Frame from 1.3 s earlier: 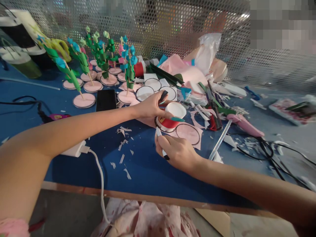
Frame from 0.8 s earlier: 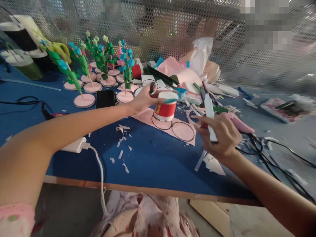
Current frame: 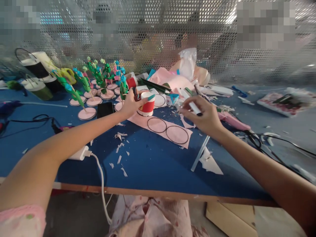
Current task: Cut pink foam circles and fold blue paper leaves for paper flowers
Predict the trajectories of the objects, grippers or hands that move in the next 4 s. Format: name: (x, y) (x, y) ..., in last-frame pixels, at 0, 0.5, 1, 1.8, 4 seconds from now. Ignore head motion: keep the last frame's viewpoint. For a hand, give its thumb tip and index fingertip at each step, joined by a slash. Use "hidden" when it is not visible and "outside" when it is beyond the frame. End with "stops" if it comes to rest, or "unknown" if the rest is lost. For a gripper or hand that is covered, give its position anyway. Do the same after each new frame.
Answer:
white marker pen: (191, 103) (189, 85) (177, 102) (186, 98) hidden
black marker cap: (137, 94) (144, 97) hidden hidden hidden
left hand: (149, 97)/(139, 94) (156, 110)/(150, 96) (148, 108)/(148, 113) (154, 131)/(159, 114) (162, 126)/(164, 103)
right hand: (179, 109)/(182, 106) (195, 56)/(175, 92) (179, 83)/(168, 108) (178, 106)/(174, 108) (203, 61)/(203, 64)

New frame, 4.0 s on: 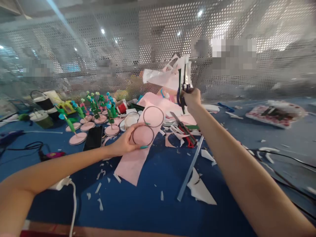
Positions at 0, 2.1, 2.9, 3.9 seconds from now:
long pink foam sheet with traced circles: (140, 143) (127, 87) (123, 87) (123, 88)
large blue-handled scissors: (183, 89) (160, 100) stops
pale cut-out foam scrap: (165, 74) (158, 84) stops
left hand: (144, 147)/(145, 125) (131, 87)/(132, 66) (128, 89)/(132, 63) (128, 89)/(133, 64)
right hand: (178, 88)/(180, 90) (152, 97)/(161, 109) (151, 100)/(162, 110) (149, 98)/(164, 107)

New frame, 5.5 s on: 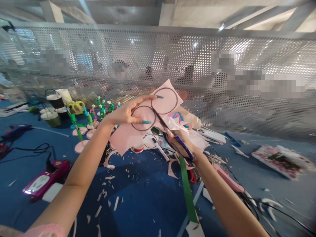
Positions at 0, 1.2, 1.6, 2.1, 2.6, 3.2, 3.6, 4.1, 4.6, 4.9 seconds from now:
long pink foam sheet with traced circles: (142, 122) (143, 125) (142, 126) (143, 128) (141, 132) (147, 143) (146, 154) (141, 149) (128, 185) (128, 185)
small pink foam square with one traced circle: hidden hidden hidden hidden hidden (167, 102) (167, 99) (172, 109) (164, 112) (152, 106)
large blue-handled scissors: (170, 135) (170, 135) (169, 135) (167, 136) (166, 134) (190, 124) (186, 125) (194, 122) (187, 124) (183, 126)
left hand: (147, 124)/(158, 98) (148, 129)/(163, 103) (148, 131)/(163, 104) (148, 132)/(163, 109) (147, 135)/(162, 112) (149, 130)/(161, 100) (148, 131)/(160, 98) (141, 127)/(156, 105) (158, 113)/(156, 114) (158, 108)/(151, 106)
right hand: (164, 133)/(173, 142) (161, 135)/(172, 142) (161, 136)/(172, 142) (163, 133)/(168, 147) (165, 134)/(170, 145) (196, 112)/(182, 131) (185, 113)/(174, 128) (179, 117)/(179, 123) unknown

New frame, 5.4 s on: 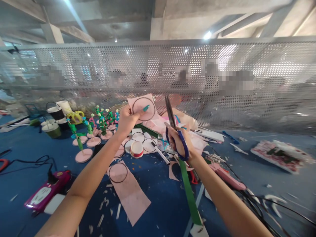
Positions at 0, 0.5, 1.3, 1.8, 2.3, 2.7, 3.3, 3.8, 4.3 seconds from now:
left hand: (148, 110)/(143, 108) (150, 113)/(144, 109) (152, 114)/(146, 111) (152, 114)/(146, 111) (151, 114)/(146, 111) (151, 112)/(146, 110) (150, 114)/(144, 114) (150, 115)/(145, 114) (151, 112)/(148, 111)
right hand: (166, 127)/(171, 140) (161, 131)/(167, 144) (161, 132)/(168, 142) (161, 131)/(169, 141) (161, 133)/(164, 139) (160, 133)/(165, 141) (160, 133)/(164, 141) (160, 134)/(162, 140) (160, 133)/(168, 141)

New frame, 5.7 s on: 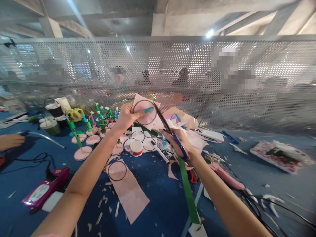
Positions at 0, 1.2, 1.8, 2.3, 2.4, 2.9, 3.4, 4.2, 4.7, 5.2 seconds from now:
left hand: (150, 113)/(145, 110) (149, 113)/(143, 110) (147, 114)/(143, 109) (147, 116)/(145, 109) (147, 116)/(145, 109) (148, 118)/(144, 112) (146, 115)/(141, 106) (147, 115)/(142, 104) (144, 110)/(139, 102) (153, 112)/(150, 109)

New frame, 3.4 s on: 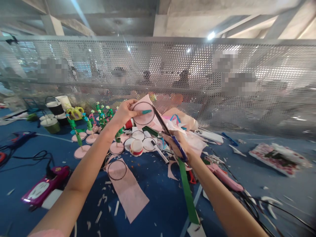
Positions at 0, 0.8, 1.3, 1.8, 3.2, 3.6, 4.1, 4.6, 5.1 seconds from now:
small pink foam square with one traced circle: (143, 113) (143, 114) (147, 109) (148, 108) (139, 120) (136, 138) stops
large blue-handled scissors: (169, 134) (168, 135) (170, 132) (169, 132) (163, 140) (160, 160) stops
left hand: (148, 115)/(142, 106) (148, 115)/(143, 104) (146, 109)/(140, 102) (155, 112)/(151, 109) (146, 122)/(143, 121) (142, 140)/(140, 135) stops
right hand: (158, 134)/(166, 141) (159, 135)/(166, 140) (161, 131)/(167, 140) (160, 131)/(164, 139) (153, 140)/(163, 151) (151, 158)/(161, 169) (149, 160)/(159, 169) stops

